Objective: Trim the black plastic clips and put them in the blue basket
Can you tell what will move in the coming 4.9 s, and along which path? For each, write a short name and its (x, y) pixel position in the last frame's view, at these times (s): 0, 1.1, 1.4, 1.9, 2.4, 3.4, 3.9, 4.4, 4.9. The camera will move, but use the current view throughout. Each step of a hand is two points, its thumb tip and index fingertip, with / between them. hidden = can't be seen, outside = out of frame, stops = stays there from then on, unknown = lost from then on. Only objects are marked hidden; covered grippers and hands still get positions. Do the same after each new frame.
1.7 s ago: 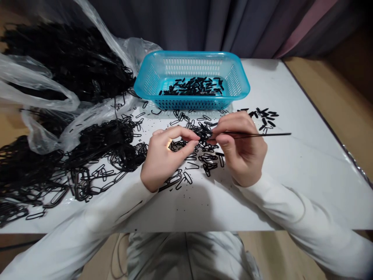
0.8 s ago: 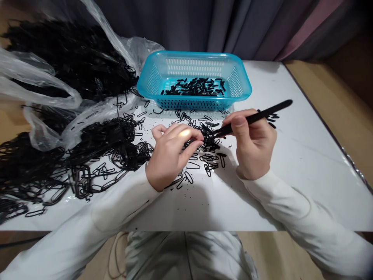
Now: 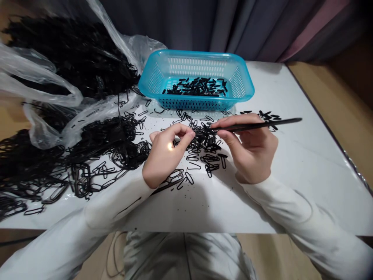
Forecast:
black tweezers: (254, 126) (248, 147) (248, 149) (247, 151) (256, 145) (254, 137) (248, 122) (226, 125) (238, 119)
small black plastic clip: (197, 133) (197, 135) (198, 135) (203, 140) (198, 134) (199, 135) (198, 135) (199, 136) (197, 132)
left hand: (193, 132)/(193, 138) (193, 132)/(194, 141) (194, 133)/(195, 142) (200, 140)/(201, 146) (194, 132)/(195, 138) (193, 132)/(194, 138) (193, 132)/(194, 138) (195, 133)/(195, 140) (191, 130)/(192, 135)
right hand: (219, 132)/(221, 126) (217, 143)/(212, 142) (217, 144)/(212, 144) (220, 144)/(213, 142) (219, 143)/(220, 139) (219, 139)/(221, 136) (226, 125)/(226, 125) (222, 119)/(220, 125) (230, 117)/(232, 118)

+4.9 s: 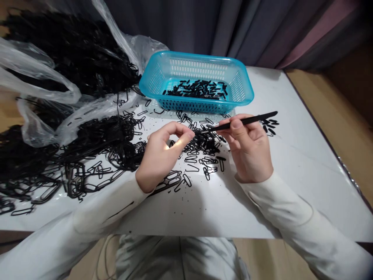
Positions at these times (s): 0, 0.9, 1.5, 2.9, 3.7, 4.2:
black tweezers: (238, 123) (242, 124) (228, 128) (224, 132) (222, 132) (254, 76)
left hand: (190, 132)/(191, 137) (192, 133)/(192, 139) (193, 134)/(193, 140) (197, 135)/(195, 146) (198, 134)/(199, 146) (189, 127)/(197, 144)
right hand: (230, 120)/(232, 121) (228, 125)/(230, 123) (224, 123)/(225, 128) (206, 136)/(208, 142) (206, 136)/(211, 144) (241, 83)/(240, 82)

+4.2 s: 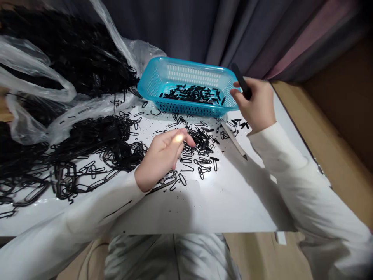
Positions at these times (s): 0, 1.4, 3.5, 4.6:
black tweezers: (244, 86) (238, 124) (259, 154) (240, 162)
left hand: (186, 128)/(193, 144) (193, 140)/(194, 139) (195, 141)/(195, 143) (195, 143)/(196, 147)
right hand: (233, 91)/(232, 90) (232, 130)/(217, 129) (230, 153)/(236, 139) (214, 160)/(218, 147)

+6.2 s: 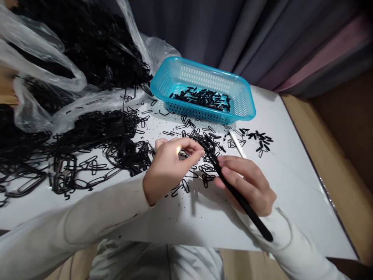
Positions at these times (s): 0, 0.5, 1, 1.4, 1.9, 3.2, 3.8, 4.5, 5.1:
black tweezers: (238, 197) (240, 202) (242, 193) (243, 192) (239, 191) (241, 149) (236, 136) (218, 135) (209, 128)
small black plastic clip: (205, 152) (200, 147) (203, 148) (203, 149) (203, 149) (215, 161) hidden hidden hidden
left hand: (204, 151)/(202, 155) (199, 145)/(197, 150) (201, 146)/(199, 151) (201, 147)/(199, 152) (201, 148)/(200, 153) (211, 161)/(213, 162) (202, 150)/(203, 150) (199, 144)/(198, 147) (174, 118)/(174, 141)
right hand: (218, 176)/(219, 171) (217, 180)/(217, 178) (220, 178)/(223, 171) (221, 176)/(223, 171) (220, 177)/(221, 173) (238, 146)/(234, 148) (229, 129)/(225, 123) (203, 135)/(201, 130) (196, 126)/(197, 132)

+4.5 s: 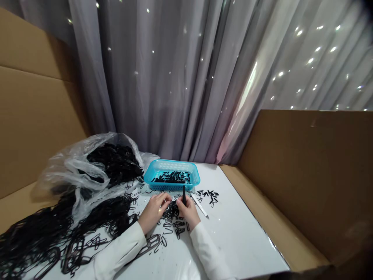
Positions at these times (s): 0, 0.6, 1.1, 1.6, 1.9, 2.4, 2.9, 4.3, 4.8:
black tweezers: (184, 198) (176, 194) (184, 208) (178, 205) (180, 201) (182, 198) (181, 193) (184, 198) (183, 198)
left hand: (171, 202)/(171, 204) (159, 192)/(158, 206) (156, 192)/(163, 194) (164, 193)/(167, 187) (166, 197)/(170, 198) (164, 197)/(169, 196) (166, 200)/(169, 200) stops
right hand: (175, 199)/(175, 197) (170, 194)/(171, 198) (176, 201)/(176, 206) (170, 202)/(169, 205) (172, 198)/(171, 203) (173, 195)/(175, 202) (176, 194)/(172, 199) (179, 200)/(179, 193) (178, 200)/(178, 193)

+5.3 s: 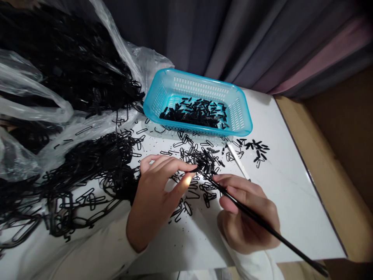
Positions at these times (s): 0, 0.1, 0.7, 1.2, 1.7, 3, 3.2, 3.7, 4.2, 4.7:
black tweezers: (256, 219) (255, 218) (230, 233) (245, 220) (257, 231) (240, 171) (235, 170) (218, 173) (230, 171) (219, 173)
small black plastic clip: (196, 170) (196, 169) (196, 171) (196, 170) (196, 171) (199, 177) (200, 178) stops
left hand: (192, 172)/(196, 172) (192, 172)/(195, 172) (192, 172)/(194, 174) (192, 173)/(194, 173) (192, 174)/(194, 173) (197, 177)/(194, 182) (198, 178)/(194, 183) (199, 182)/(199, 184) (199, 180)/(198, 178) (200, 181)/(203, 180)
right hand: (225, 196)/(232, 191) (224, 196)/(231, 191) (214, 210)/(210, 200) (220, 193)/(222, 190) (227, 208)/(230, 198) (241, 167)/(237, 173) (239, 164)/(234, 173) (226, 162)/(222, 169) (234, 163)/(229, 173) (225, 163)/(221, 169)

